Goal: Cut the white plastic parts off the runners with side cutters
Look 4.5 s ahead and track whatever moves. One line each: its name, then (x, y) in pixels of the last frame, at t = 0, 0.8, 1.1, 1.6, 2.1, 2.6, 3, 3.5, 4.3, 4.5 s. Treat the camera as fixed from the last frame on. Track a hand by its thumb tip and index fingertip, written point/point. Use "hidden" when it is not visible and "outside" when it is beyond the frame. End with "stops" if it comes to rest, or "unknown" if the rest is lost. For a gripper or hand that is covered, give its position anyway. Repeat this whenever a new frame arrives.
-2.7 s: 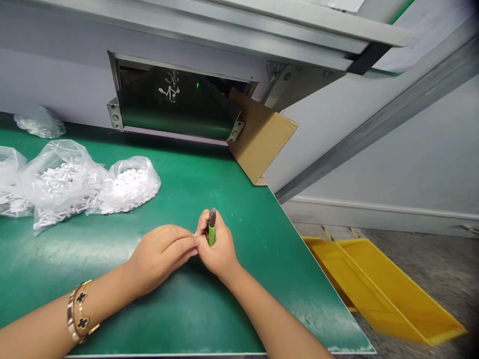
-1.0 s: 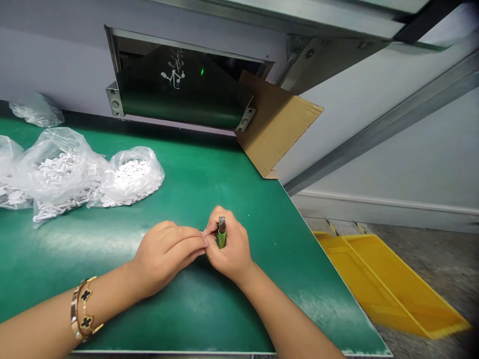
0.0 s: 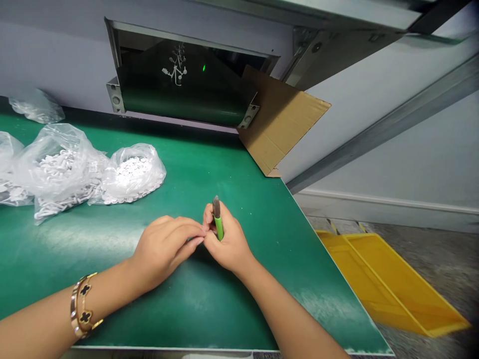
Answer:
green-handled side cutters: (218, 216) (207, 218) (208, 216) (202, 218) (200, 220) (208, 215) (201, 218) stops
left hand: (197, 240)/(202, 235) (195, 233)/(194, 237) (196, 233)/(196, 236) (192, 238)/(193, 239) (192, 238)/(192, 242) (195, 234)/(199, 235) (191, 238)/(193, 240) (194, 241)/(190, 243) (190, 236)/(197, 235) (194, 236)/(200, 234)
right hand: (206, 231)/(209, 225) (203, 230)/(203, 227) (203, 228)/(203, 225) (201, 230)/(200, 226) (200, 233)/(199, 229) (203, 233)/(203, 225) (201, 230)/(200, 228) stops

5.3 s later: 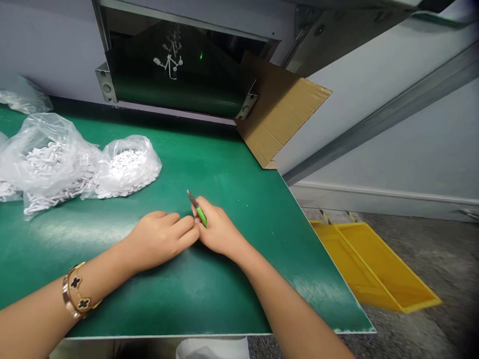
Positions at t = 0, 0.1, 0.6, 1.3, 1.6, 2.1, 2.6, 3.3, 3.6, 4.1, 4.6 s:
green-handled side cutters: (198, 208) (194, 212) (196, 212) (195, 212) (200, 161) (193, 179) (186, 200) (181, 218) (183, 220) (185, 223) (186, 222)
white plastic runner: (168, 64) (168, 64) (168, 64) (168, 64) (168, 64) (171, 114) (174, 177) (179, 187) (181, 188) (186, 196) (183, 203)
left hand: (185, 227)/(188, 230) (185, 229)/(188, 233) (189, 229)/(187, 230) (186, 230)/(185, 235) (182, 206)/(181, 212) (165, 187)/(170, 191) (160, 182)/(162, 188) (161, 181)/(159, 208) (164, 184)/(160, 210) (170, 190)/(163, 214) (172, 194)/(163, 215)
right hand: (197, 221)/(196, 218) (195, 224)/(196, 221) (195, 225)/(196, 221) (193, 223)/(193, 221) (191, 169)/(188, 167) unknown

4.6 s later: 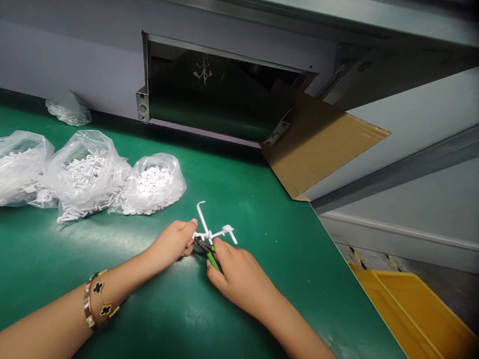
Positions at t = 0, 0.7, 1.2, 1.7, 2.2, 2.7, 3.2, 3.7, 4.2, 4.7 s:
green-handled side cutters: (209, 253) (224, 259) (230, 237) (247, 229) (251, 265) (216, 249) (213, 252) (215, 245) (242, 237) (246, 239)
white plastic runner: (209, 233) (203, 210) (203, 210) (204, 219) (201, 255) (201, 260) (201, 264) (196, 229) (210, 241) (225, 228)
small white plastic parts: hidden (205, 254) (190, 229) hidden hidden hidden hidden hidden (205, 226) (185, 224)
left hand: (198, 220)/(187, 244) (210, 233)/(197, 261) (192, 213)/(195, 236) (190, 212)/(194, 231) (202, 221)/(191, 237) (198, 219)/(192, 239) (205, 223)/(195, 242) (203, 227)/(197, 240) (204, 231)/(194, 246) (185, 218)/(186, 229)
right hand: (215, 263)/(216, 261) (210, 253)/(208, 259) (215, 233)/(207, 220) (229, 231)/(227, 232) (227, 270)/(223, 274) (216, 253)/(220, 250) (216, 251)/(220, 252) (218, 251)/(220, 255) (226, 234)/(221, 224) (232, 232)/(228, 236)

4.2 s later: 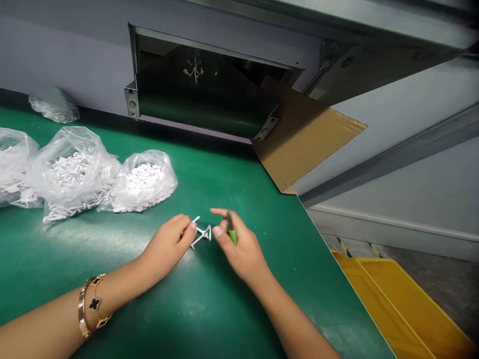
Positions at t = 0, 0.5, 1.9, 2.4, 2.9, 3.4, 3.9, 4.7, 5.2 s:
green-handled side cutters: (231, 229) (235, 231) (201, 245) (202, 241) (196, 249) (196, 249) (196, 249) (198, 251) (196, 246)
white plastic runner: (201, 234) (215, 221) (204, 213) (203, 217) (177, 225) (177, 225) (177, 225) (177, 225) (49, 248)
small white plastic parts: (195, 220) (174, 218) hidden hidden hidden (117, 173) hidden hidden hidden
left hand: (194, 225)/(185, 240) (174, 213)/(176, 224) (191, 214)/(185, 237) (192, 213)/(181, 235) (144, 165)/(137, 182) (124, 160)/(128, 167) (55, 142)/(62, 131) (126, 199)/(135, 185) outside/(29, 257)
right hand: (216, 227)/(211, 217) (221, 224)/(217, 228) (200, 248)/(204, 246) (205, 246)/(206, 249) (204, 257)/(206, 256) (203, 260)/(207, 257) (204, 257)/(207, 257) (205, 261)/(205, 260) unknown

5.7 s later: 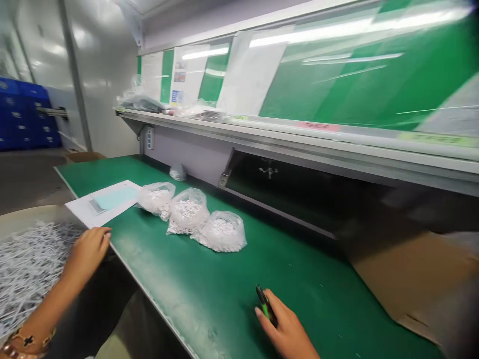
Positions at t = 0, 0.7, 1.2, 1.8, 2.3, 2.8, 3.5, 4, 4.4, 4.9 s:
green-handled side cutters: (265, 304) (283, 246) (263, 235) (279, 264) (290, 267) (292, 274) (280, 270) (294, 277) (301, 279) (304, 280)
left hand: (112, 238)/(113, 235) (260, 271)/(260, 277) unknown
right hand: (260, 310)/(263, 312) (277, 249)/(275, 243) (257, 235)/(254, 235) (270, 259)/(268, 260) (274, 265)/(274, 264) (277, 268)/(279, 265) (270, 265)/(273, 261) (277, 269)/(280, 266) (280, 271)/(282, 269) (280, 272)/(283, 271)

